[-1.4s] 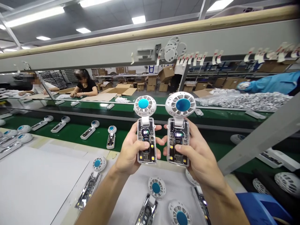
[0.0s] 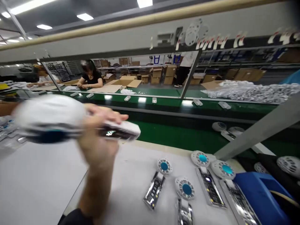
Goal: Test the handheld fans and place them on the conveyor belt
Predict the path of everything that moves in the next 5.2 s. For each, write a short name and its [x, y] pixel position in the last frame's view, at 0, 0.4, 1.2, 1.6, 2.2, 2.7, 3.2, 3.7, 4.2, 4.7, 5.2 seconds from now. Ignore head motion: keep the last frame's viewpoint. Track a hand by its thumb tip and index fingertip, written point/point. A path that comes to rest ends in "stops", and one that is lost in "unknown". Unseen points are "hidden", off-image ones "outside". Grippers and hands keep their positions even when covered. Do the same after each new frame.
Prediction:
white handheld fan with blue hub: [75, 125] hidden [201, 116] [190, 120] [151, 125] [159, 118] stops
white handheld fan with blue hub: hidden [217, 121] [175, 124] stops
white handheld fan with blue hub: hidden hidden hidden [197, 127] [186, 131] [151, 122] [151, 116] [153, 109] [159, 108] stops
white handheld fan with blue hub: hidden hidden [228, 132] [228, 132] [228, 132] [222, 125] [215, 116] [206, 104] [183, 105] [185, 106] [182, 108]
left hand: [117, 109]/[111, 113] [142, 126]/[147, 126] [161, 137]/[155, 127] [158, 134]/[154, 125] [143, 120]/[141, 119] [158, 118]/[154, 119] [156, 120]/[154, 112] [160, 120]/[149, 104] [163, 122]/[154, 104] [166, 122]/[157, 104] [165, 121]/[158, 105]

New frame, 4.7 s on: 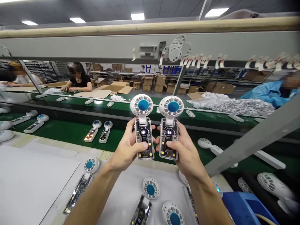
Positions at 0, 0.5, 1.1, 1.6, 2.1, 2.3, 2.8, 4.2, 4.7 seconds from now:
white handheld fan with blue hub: [143, 127] [140, 128] [139, 127] [110, 135] [119, 133] [121, 133] [122, 136] [91, 136] [91, 136]
white handheld fan with blue hub: [170, 128] [164, 128] [161, 128] [163, 134] [164, 137] [164, 137] [103, 136] stops
left hand: [150, 144]/[142, 120] [149, 142]/[143, 121] [150, 142]/[144, 122] [136, 129]/[128, 129] unknown

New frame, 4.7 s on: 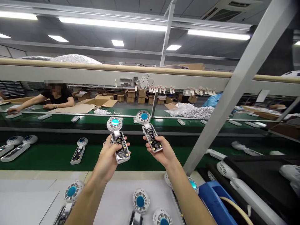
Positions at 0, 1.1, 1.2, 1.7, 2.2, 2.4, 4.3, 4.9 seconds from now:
white handheld fan with blue hub: [119, 139] [127, 140] [127, 140] [125, 139] [124, 140] [124, 140] hidden [59, 154]
white handheld fan with blue hub: [149, 131] [139, 135] [139, 136] [135, 137] [132, 138] [129, 139] [129, 154] [112, 149]
white handheld fan with blue hub: hidden [167, 154] [167, 154] [167, 154] [167, 154] [167, 154] [167, 154] [153, 160]
left hand: [123, 144]/[120, 134] [134, 151]/[127, 133] stops
right hand: [153, 137]/[147, 134] [147, 148]/[149, 130] [147, 148]/[148, 130] [146, 149]/[147, 130] [147, 148]/[147, 129] [147, 148]/[147, 130] [125, 144]/[128, 142] [141, 150]/[142, 148]

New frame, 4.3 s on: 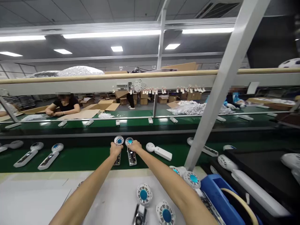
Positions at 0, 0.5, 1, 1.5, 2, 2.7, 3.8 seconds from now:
white handheld fan with blue hub: [131, 151] [45, 160] stops
white handheld fan with blue hub: [159, 151] [148, 151] [72, 144] [30, 139] hidden [86, 122] [98, 132]
white handheld fan with blue hub: [203, 148] [203, 148] [182, 146] [171, 145] [124, 130] [133, 133] [129, 134]
right hand: [128, 144]/[131, 142] [143, 149]/[144, 147] [168, 140]/[171, 137] [169, 144]/[171, 142] [135, 130]/[135, 132] [142, 146]/[143, 129] [142, 146]/[143, 128]

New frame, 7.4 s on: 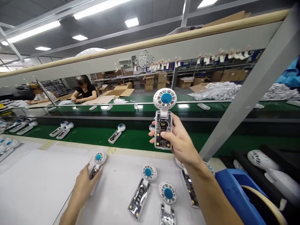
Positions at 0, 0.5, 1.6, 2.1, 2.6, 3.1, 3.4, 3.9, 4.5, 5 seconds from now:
white handheld fan with blue hub: hidden [140, 132] [163, 109] [166, 116] [167, 120] [151, 130] [136, 136] stops
white handheld fan with blue hub: [96, 167] [91, 172] [124, 120] [103, 118] [107, 119] [115, 118] [118, 120] [117, 118] [127, 161] [128, 181]
white handheld fan with blue hub: [142, 191] [142, 191] [142, 191] [142, 191] [142, 191] [142, 191] [142, 191] [136, 185] [161, 188] [166, 193]
left hand: [99, 169]/[89, 163] [99, 173]/[96, 168] [121, 120]/[129, 116] [107, 113]/[114, 113] [114, 113]/[120, 115] [122, 114]/[127, 115] [127, 115]/[129, 117] [126, 117]/[124, 116] [128, 158]/[128, 151] [130, 179]/[128, 166]
right hand: [159, 131]/[162, 113] [160, 133]/[164, 112] [167, 130]/[172, 110] unknown

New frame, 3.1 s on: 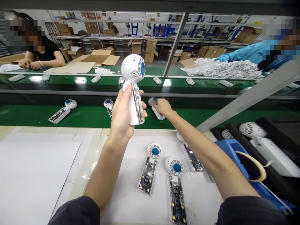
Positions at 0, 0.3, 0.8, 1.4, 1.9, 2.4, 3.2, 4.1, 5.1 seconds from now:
white handheld fan with blue hub: [157, 108] [152, 117] stops
white handheld fan with blue hub: [134, 89] [139, 91] [132, 87] [135, 146] [140, 167] [140, 172] stops
white handheld fan with blue hub: [150, 168] [150, 168] [143, 165] [183, 171] [192, 176] [175, 201] [180, 206] [187, 189] [185, 185]
left hand: [132, 83]/[137, 87] [142, 85]/[141, 90] [138, 88]/[132, 87] [137, 142]/[133, 134] [143, 166]/[136, 150] [184, 180]/[173, 174] [195, 195]/[178, 191] [194, 175]/[184, 175] [199, 183]/[192, 177]
right hand: [153, 104]/[156, 102] [153, 149]/[159, 156] [142, 177]/[144, 157] [184, 169]/[177, 151] [198, 171]/[189, 151] outside/[286, 203] outside outside [194, 198]/[200, 203]

